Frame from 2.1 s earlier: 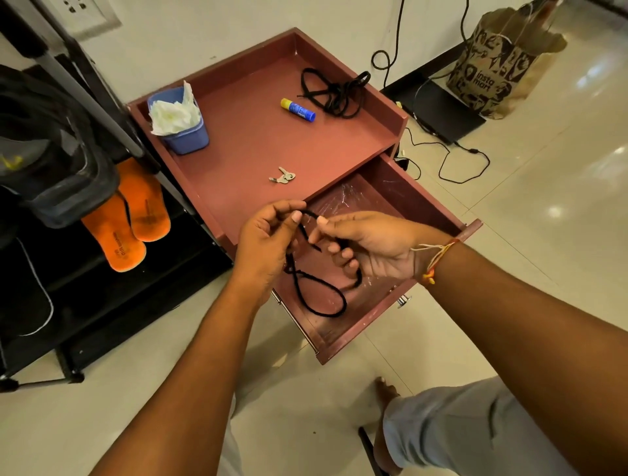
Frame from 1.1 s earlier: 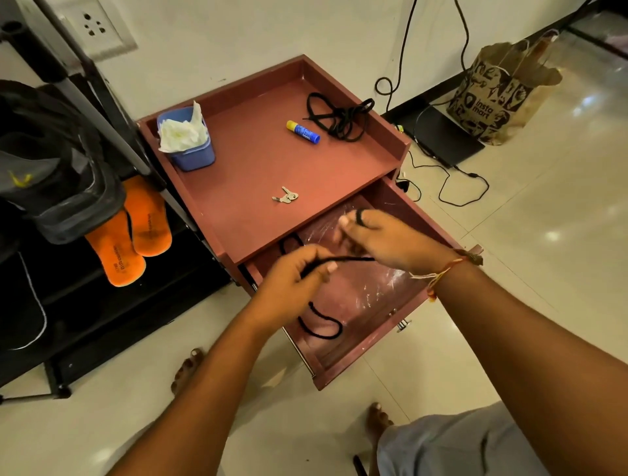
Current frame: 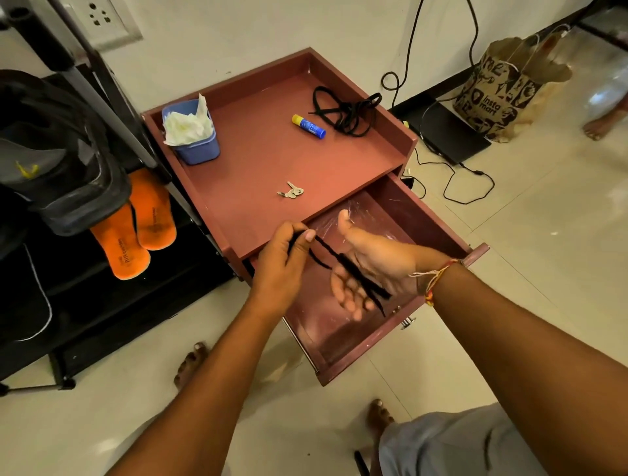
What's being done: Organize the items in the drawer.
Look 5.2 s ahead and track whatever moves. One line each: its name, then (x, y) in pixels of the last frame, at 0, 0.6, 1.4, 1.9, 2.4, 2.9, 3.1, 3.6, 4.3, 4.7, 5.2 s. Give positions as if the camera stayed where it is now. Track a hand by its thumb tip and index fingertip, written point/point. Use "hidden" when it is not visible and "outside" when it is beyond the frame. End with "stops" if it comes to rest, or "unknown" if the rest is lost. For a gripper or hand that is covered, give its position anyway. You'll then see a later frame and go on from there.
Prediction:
black shoelace: (351, 268) (371, 243) (350, 253) (348, 247) (331, 257) (324, 259) (307, 266) (300, 266) (297, 266) (297, 264) (289, 276)
left hand: (311, 230)/(315, 239) (352, 262)/(351, 269) (345, 266)/(351, 266) (326, 263)/(332, 272) (337, 269)/(331, 261) (326, 266)/(326, 261) (308, 264)/(312, 259) (293, 261)/(300, 267) (305, 267)/(298, 274) (290, 274)/(285, 271) (283, 283)/(280, 274)
right hand: (341, 210)/(337, 300) (371, 179)/(330, 238) (368, 188)/(310, 238) (377, 172)/(317, 213) (347, 199)/(294, 239) (345, 207)/(294, 244) (296, 230)/(295, 257) (315, 242)/(314, 251) (302, 279)/(291, 269) (302, 274)/(300, 274) (293, 285)/(305, 275)

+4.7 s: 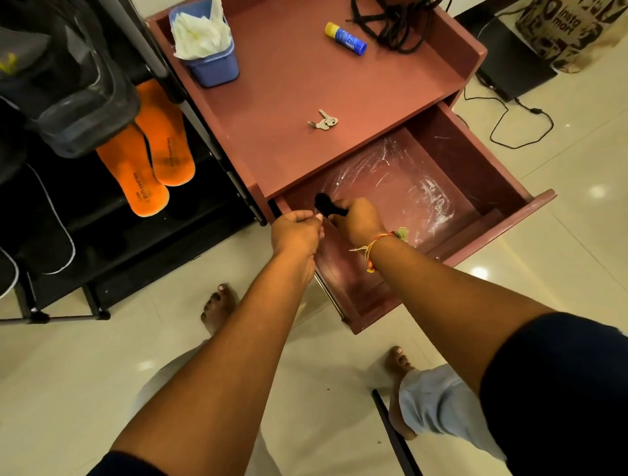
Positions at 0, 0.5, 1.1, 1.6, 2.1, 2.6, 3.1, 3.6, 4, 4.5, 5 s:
black shoelace: (330, 206) (318, 220) (334, 235) stops
bunch of small silver keys: (325, 122) (325, 122) (322, 125) (333, 146) (349, 264) stops
blue glue stick with yellow cap: (345, 38) (345, 38) (345, 38) (345, 38) (345, 38) (345, 38) (345, 38) (348, 54) (369, 164) (417, 182) (423, 184)
left hand: (320, 217)/(315, 213) (312, 228)/(309, 217) (317, 212)/(320, 207) (318, 212)/(322, 209) (328, 223)/(330, 213) (332, 216)/(332, 214) (331, 200)/(335, 202) (336, 195)/(340, 194) (330, 205)/(333, 205) (336, 212)/(339, 214) (343, 210)/(346, 213)
right hand: (332, 219)/(329, 218) (320, 230)/(333, 221) (316, 131)/(315, 115) (345, 150)/(337, 145) (357, 263)/(352, 262) (362, 235)/(360, 233) (361, 58)/(364, 46) (361, 75)/(359, 74) (390, 179)/(389, 159) (434, 191)/(437, 184) (426, 201)/(442, 192)

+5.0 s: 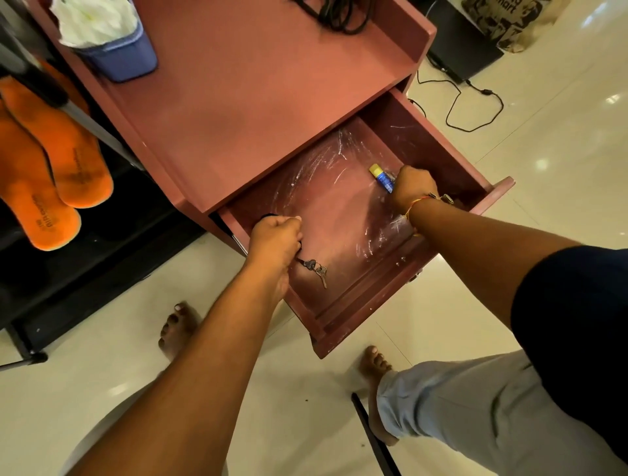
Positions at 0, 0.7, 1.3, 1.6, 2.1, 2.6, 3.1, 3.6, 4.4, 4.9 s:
black shoelace: (337, 13) (337, 13) (320, 107) (317, 209) (316, 219) (316, 172) (383, 194) (345, 183) (370, 195) (390, 152)
left hand: (297, 217)/(301, 221) (290, 211)/(296, 213) (305, 175)/(324, 181) (315, 193)/(320, 188) (306, 180)/(310, 179) (319, 169)/(319, 177) (373, 211)/(384, 212) (316, 151)/(320, 170) (323, 155)/(326, 166) (376, 222)/(379, 222)
right hand: (387, 196)/(403, 184) (339, 52)/(343, 30) (332, 181)/(327, 179) (332, 247)/(311, 234) (323, 180)/(323, 198) (303, 176)/(283, 199) (402, 58)/(350, 55) (336, 124)/(359, 212) (341, 129)/(336, 228) (472, 57)/(342, 68)

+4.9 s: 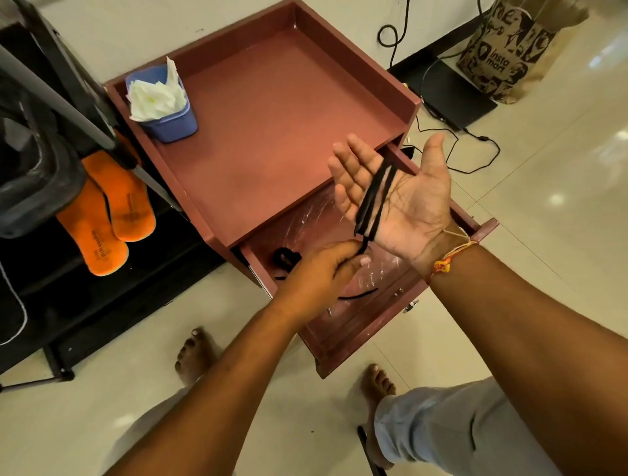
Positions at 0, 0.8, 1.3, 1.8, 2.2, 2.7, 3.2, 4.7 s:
black shoelace: (373, 204) (342, 201) (349, 198) (351, 199) (351, 201) (345, 205) (347, 207) (369, 207)
left hand: (368, 257)/(371, 257) (325, 221)/(326, 222) (315, 228)/(322, 219) (314, 215)/(325, 204) (316, 216)/(315, 203) (311, 226)/(316, 221) (309, 226)/(312, 224) (310, 259)/(313, 244)
right hand: (435, 135)/(337, 143) (343, 178)/(366, 218) (376, 147)/(390, 174) (333, 197)/(337, 225) (324, 216)/(320, 211) (315, 220)/(321, 225) (318, 226)/(313, 224) (374, 154)/(351, 137)

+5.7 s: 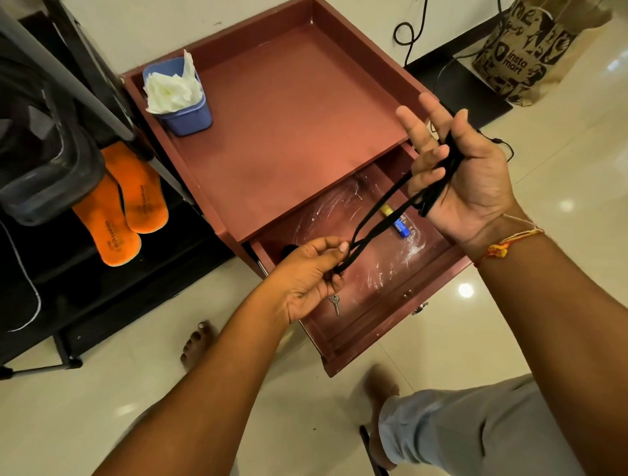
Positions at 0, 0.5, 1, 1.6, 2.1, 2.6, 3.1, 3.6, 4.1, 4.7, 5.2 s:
black shoelace: (417, 191) (397, 234) (391, 264) (415, 202) (398, 202) (385, 240) (409, 198) (359, 238) (382, 229) (375, 242) (355, 244)
left hand: (350, 250)/(350, 245) (351, 248)/(352, 264) (376, 247)/(356, 205) (383, 260)/(377, 268) (358, 229)/(363, 236) (342, 214)/(344, 213) (386, 265)/(377, 275) (332, 214)/(345, 238) (343, 227)/(370, 225) (349, 239)/(360, 233) (342, 235)/(350, 245)
right hand: (451, 116)/(415, 104) (394, 166)/(382, 193) (353, 184)/(355, 209) (416, 138)/(363, 165) (380, 152)/(353, 203) (358, 182)/(347, 267) (446, 138)/(366, 155) (332, 200)/(345, 248) (352, 181)/(371, 213) (347, 198)/(342, 234) (342, 205)/(337, 222)

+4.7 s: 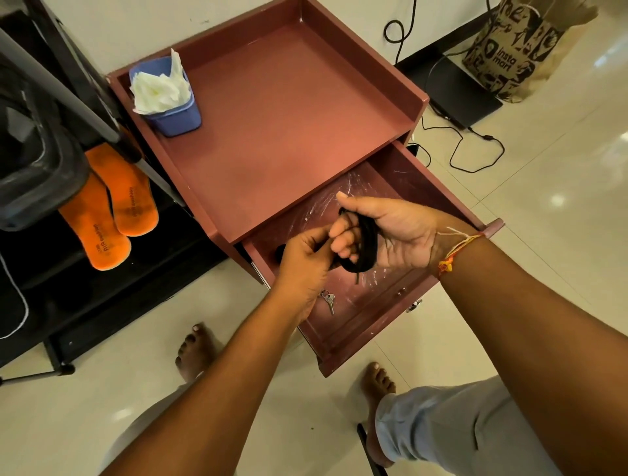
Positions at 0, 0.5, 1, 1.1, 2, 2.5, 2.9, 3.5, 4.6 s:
black shoelace: (361, 241) (344, 243) (345, 239) (344, 236) (411, 222) (407, 219) (434, 235) (434, 235) hidden
reddish-brown wooden drawer: (372, 252) (372, 252) (372, 252) (372, 252) (372, 252) (372, 252) (379, 260) (375, 249) (323, 203)
left hand: (342, 237)/(352, 231) (334, 234)/(343, 244) (342, 241)/(351, 250) (336, 241)/(350, 241) (386, 269)/(367, 256) (385, 279)/(369, 267) (396, 301)/(382, 283) (349, 314)/(357, 291) (262, 243)/(258, 230)
right hand: (339, 197)/(334, 233) (334, 204)/(329, 221) (339, 210)/(326, 224) (348, 208)/(331, 220) (407, 224)/(415, 224) (415, 219)/(422, 218) (422, 233)/(419, 219) (423, 249)/(400, 223) (352, 172)/(347, 163)

